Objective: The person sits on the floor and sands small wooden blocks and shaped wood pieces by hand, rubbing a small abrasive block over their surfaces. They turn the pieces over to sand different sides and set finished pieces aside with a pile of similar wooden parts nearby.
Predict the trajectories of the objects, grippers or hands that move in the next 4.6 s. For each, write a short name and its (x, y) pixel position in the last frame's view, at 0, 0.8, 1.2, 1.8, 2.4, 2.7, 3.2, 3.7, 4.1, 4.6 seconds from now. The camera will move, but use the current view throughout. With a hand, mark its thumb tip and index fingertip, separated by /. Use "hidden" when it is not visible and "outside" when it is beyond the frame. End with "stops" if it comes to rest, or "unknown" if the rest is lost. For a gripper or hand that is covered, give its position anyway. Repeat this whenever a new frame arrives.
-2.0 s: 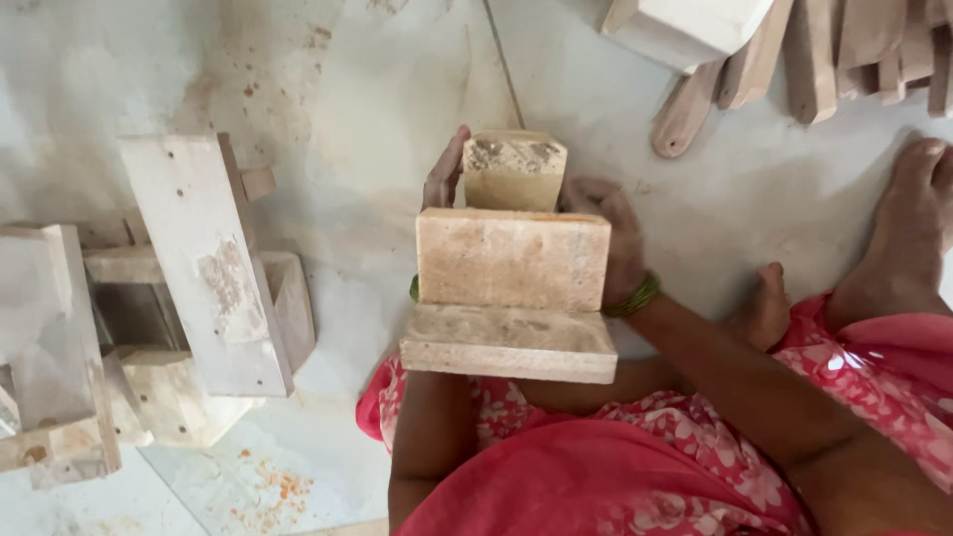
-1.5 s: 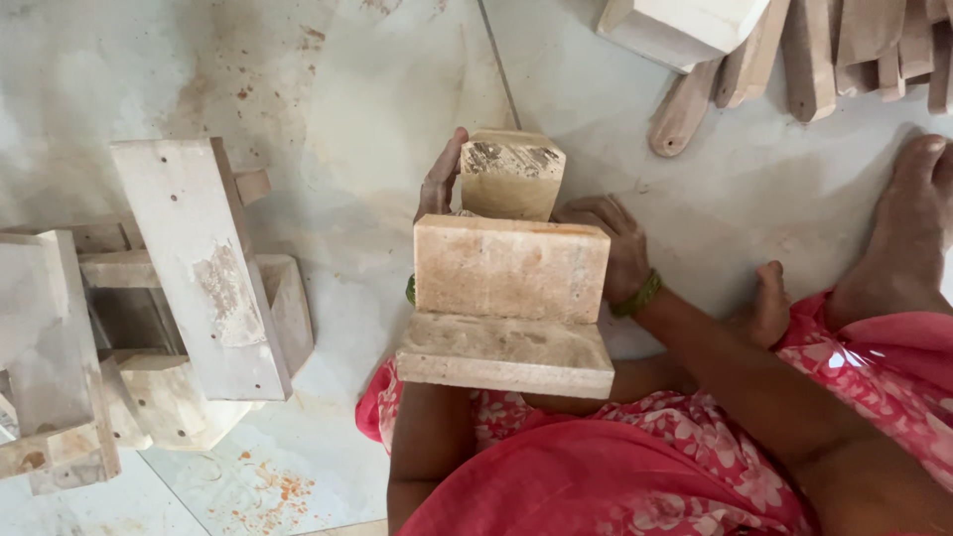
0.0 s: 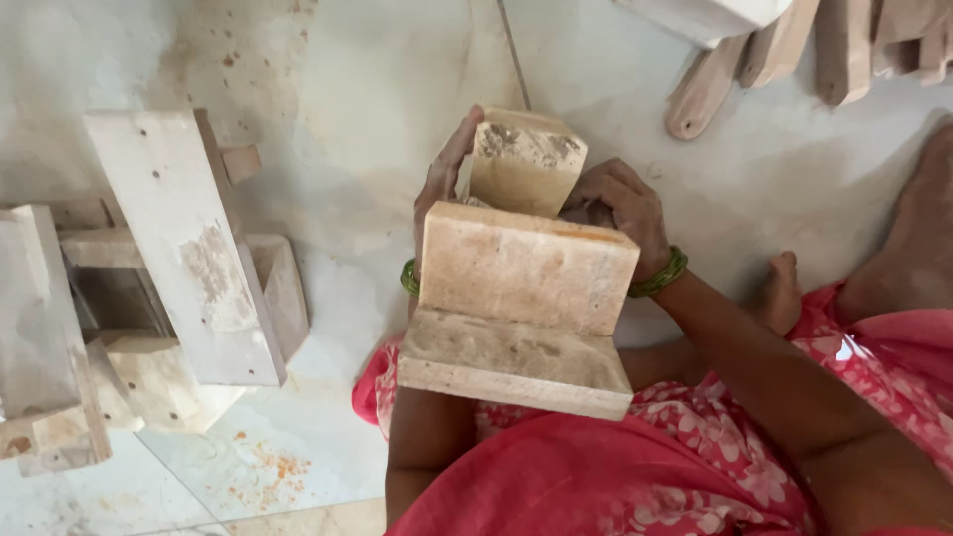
wooden board with attached blocks: (521, 265) (522, 257) (564, 251) (409, 244) (408, 260) stops
dark folded sandpaper: (578, 213) (591, 185) (570, 110) (541, 179) (538, 184) (537, 197) (529, 159) (520, 141) (535, 188) (537, 188)
left hand: (461, 173)/(469, 121) (481, 154)/(458, 96) (474, 209)/(368, 210) (335, 219)/(294, 137) (371, 196)/(383, 165) (386, 189)/(387, 167) (372, 207)/(386, 170) (370, 204)/(384, 167) (373, 226)/(383, 176) (362, 193)/(377, 163)
right hand: (568, 211)/(567, 195) (597, 173)/(587, 151) (576, 152)/(571, 113) (548, 191)/(544, 150) (529, 182)/(529, 174) (532, 193)/(534, 187) (521, 159)/(522, 157) (510, 132)/(515, 125) (526, 185)/(525, 183) (524, 185)/(525, 183)

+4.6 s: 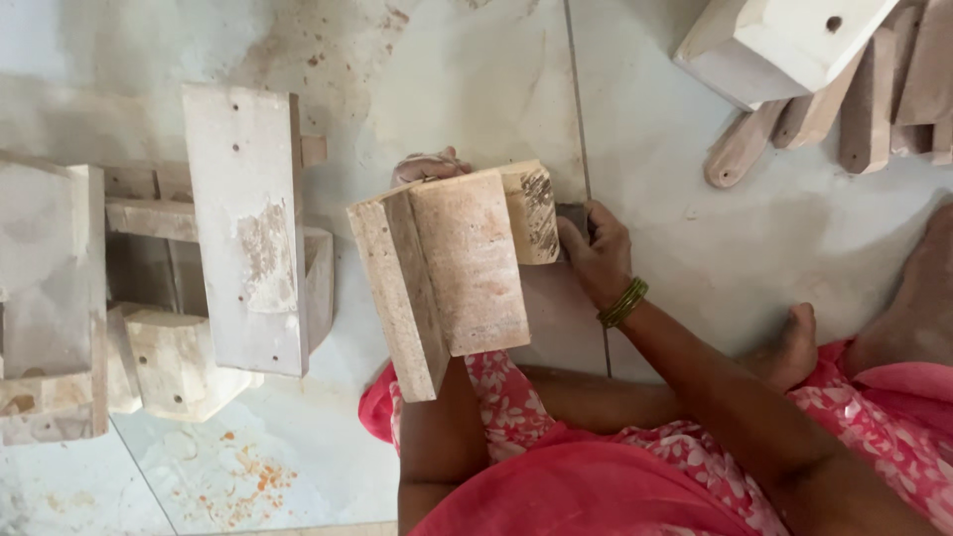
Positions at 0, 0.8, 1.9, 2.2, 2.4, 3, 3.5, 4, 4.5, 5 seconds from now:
wooden board with attached blocks: (453, 268) (458, 265) (498, 214) (504, 201) (505, 196) (510, 196) (516, 194) (524, 196) (525, 199) (533, 194)
left hand: (424, 196)/(438, 172) (427, 206)/(450, 171) (506, 321)/(413, 136) (524, 307)/(421, 126) (537, 304)/(420, 126) (543, 302)/(423, 124) (544, 303)/(429, 126) (548, 302)/(439, 122) (546, 306)/(444, 125) (556, 301)/(447, 125)
right hand: (560, 217)/(561, 215) (567, 221)/(556, 179) (551, 237)/(527, 184) (532, 239)/(514, 183) (519, 217)/(495, 167) (511, 216)/(495, 149) (522, 189)/(498, 131) (556, 104)/(517, 93) (545, 169)/(539, 127) (568, 202)/(551, 166)

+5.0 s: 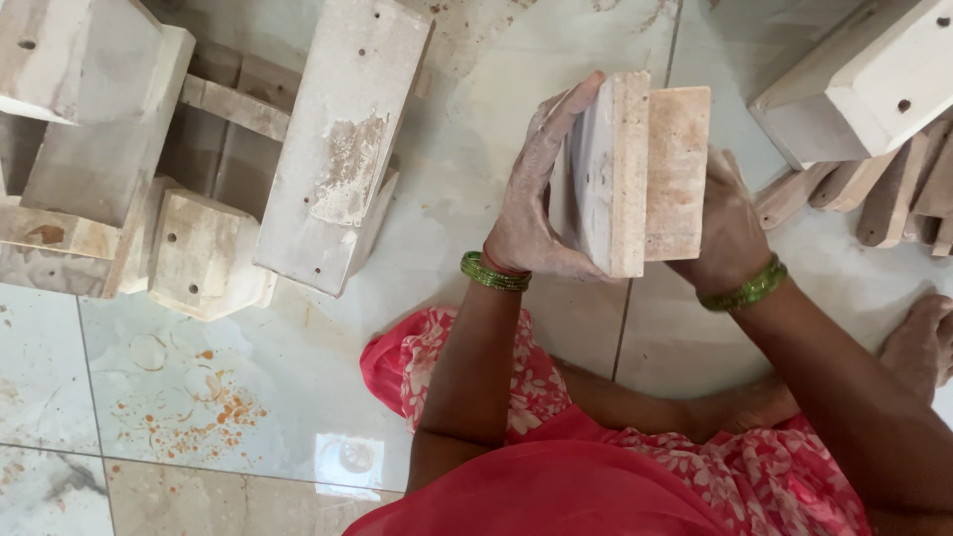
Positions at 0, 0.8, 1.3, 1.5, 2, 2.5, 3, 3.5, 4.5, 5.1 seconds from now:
wooden board with attached blocks: (637, 174) (649, 159) (652, 143) (658, 166) (645, 173) (659, 201) (596, 246) (572, 269) (578, 266) (588, 271)
dark folded sandpaper: hidden hidden (834, 140) (843, 92) (739, 89) (735, 98) (607, 166) (606, 183) hidden (638, 164)
left hand: (621, 280)/(583, 92) (633, 265)/(597, 83) (648, 150)/(620, 51) (642, 143)/(645, 44) (681, 122)/(656, 81) (687, 153)/(678, 100) (571, 223)/(563, 178) (552, 252)/(531, 210) (550, 252)/(526, 211) (548, 261)/(524, 219)
right hand: (635, 205)/(631, 168) (664, 187)/(665, 173) (861, 141)/(843, 102) (819, 97)/(824, 61) (736, 103)/(710, 54) (740, 128)/(727, 66) (625, 183)/(609, 126) (604, 233)/(599, 157) (615, 196)/(594, 149) (654, 173)/(629, 139)

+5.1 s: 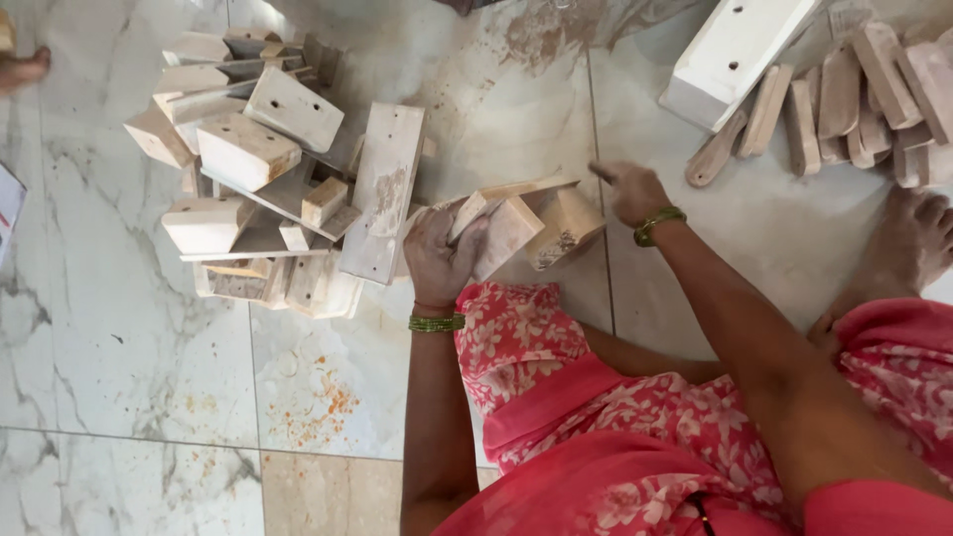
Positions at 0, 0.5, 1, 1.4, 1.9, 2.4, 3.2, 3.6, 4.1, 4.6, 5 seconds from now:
dark folded sandpaper: (602, 173) (567, 194) (597, 175) (589, 198) (568, 204) (576, 198) (575, 200) (582, 197) (613, 206) (617, 200) (604, 217)
left hand: (486, 218)/(469, 199) (487, 217)/(472, 197) (483, 226)/(468, 205) (485, 228)/(467, 209) (482, 230)/(467, 209) (485, 230)/(468, 207) (483, 234)/(466, 212) (484, 236)/(466, 217) (486, 236)/(469, 214) (483, 241)/(466, 219) (473, 243)/(456, 225)
right hand: (615, 176)/(589, 157) (553, 201)/(565, 190) (592, 180)/(588, 171) (591, 198)/(589, 192) (578, 206)/(572, 198) (580, 193)/(580, 180) (579, 200)/(580, 190) (595, 196)/(587, 189) (608, 213)/(601, 208) (629, 219)/(615, 193) (619, 235)/(609, 207)

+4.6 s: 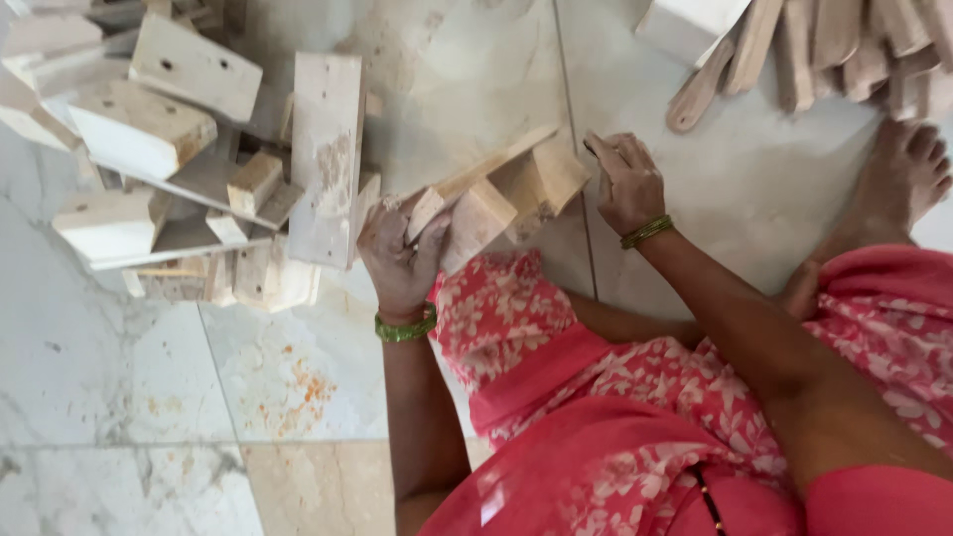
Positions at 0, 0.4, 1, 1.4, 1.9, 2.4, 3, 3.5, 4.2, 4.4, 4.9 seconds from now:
wooden board with attached blocks: (494, 197) (486, 197) (437, 182) (462, 170) (488, 141) (524, 125) (571, 113) stops
dark folded sandpaper: (593, 146) (580, 166) (654, 148) (663, 146) (686, 141) (694, 132) (575, 64) (582, 80) (609, 25) (576, 82) (596, 53)
left hand: (451, 215)/(429, 190) (439, 217)/(418, 196) (351, 242)/(353, 234) (384, 235)/(392, 227) (414, 186)/(424, 193) (433, 191)/(438, 205) (536, 133)/(520, 101) (537, 143)/(531, 115) (528, 150)/(529, 119) (528, 145)/(527, 117) (528, 150)/(531, 129)
right hand: (606, 166)/(591, 139) (597, 185)/(585, 156) (661, 160)/(653, 131) (670, 157)/(661, 132) (686, 146)/(690, 122) (692, 128)/(692, 115) (579, 77)/(572, 53) (592, 84)/(583, 67) (629, 39)/(610, 13) (583, 83)/(574, 68) (606, 59)/(591, 44)

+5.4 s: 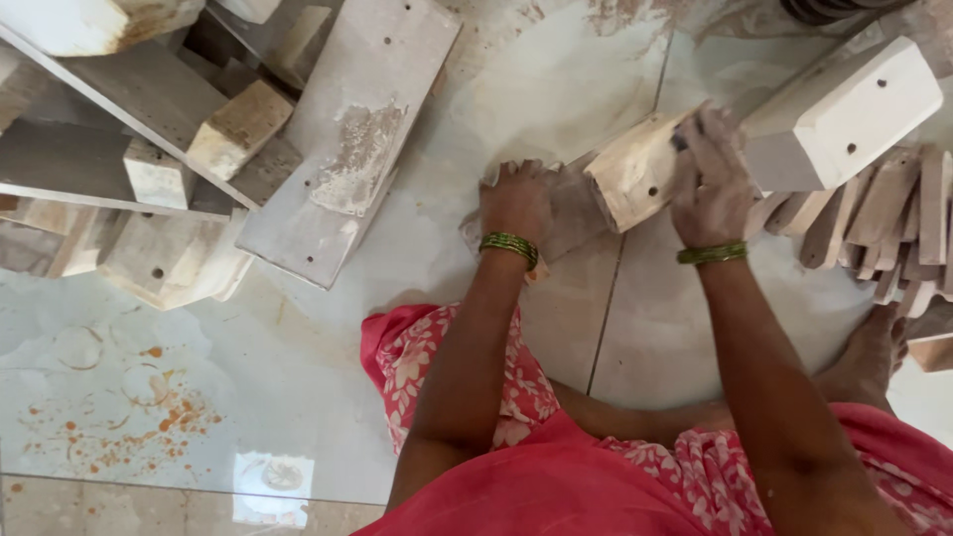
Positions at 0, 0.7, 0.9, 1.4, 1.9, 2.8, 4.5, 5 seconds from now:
wooden board with attached blocks: (596, 194) (585, 199) (575, 204) (565, 208) (573, 212) (579, 208) (601, 208) (613, 194)
dark folded sandpaper: (681, 140) (637, 166) (625, 176) (593, 203) (613, 198) (650, 189) hidden (645, 197)
left hand: (543, 202)/(547, 177) (538, 209)/(542, 178) (537, 214)/(542, 178) (534, 220)/(542, 175) (537, 222)/(539, 177) (547, 199)/(541, 152) (619, 242)/(593, 155) (622, 253)/(636, 162)
right hand: (681, 156)/(677, 130) (647, 182)/(636, 154) (635, 187)/(627, 157) (628, 211)/(615, 198) (645, 206)/(630, 180) (674, 223)/(676, 197) (673, 193)/(689, 187) unknown

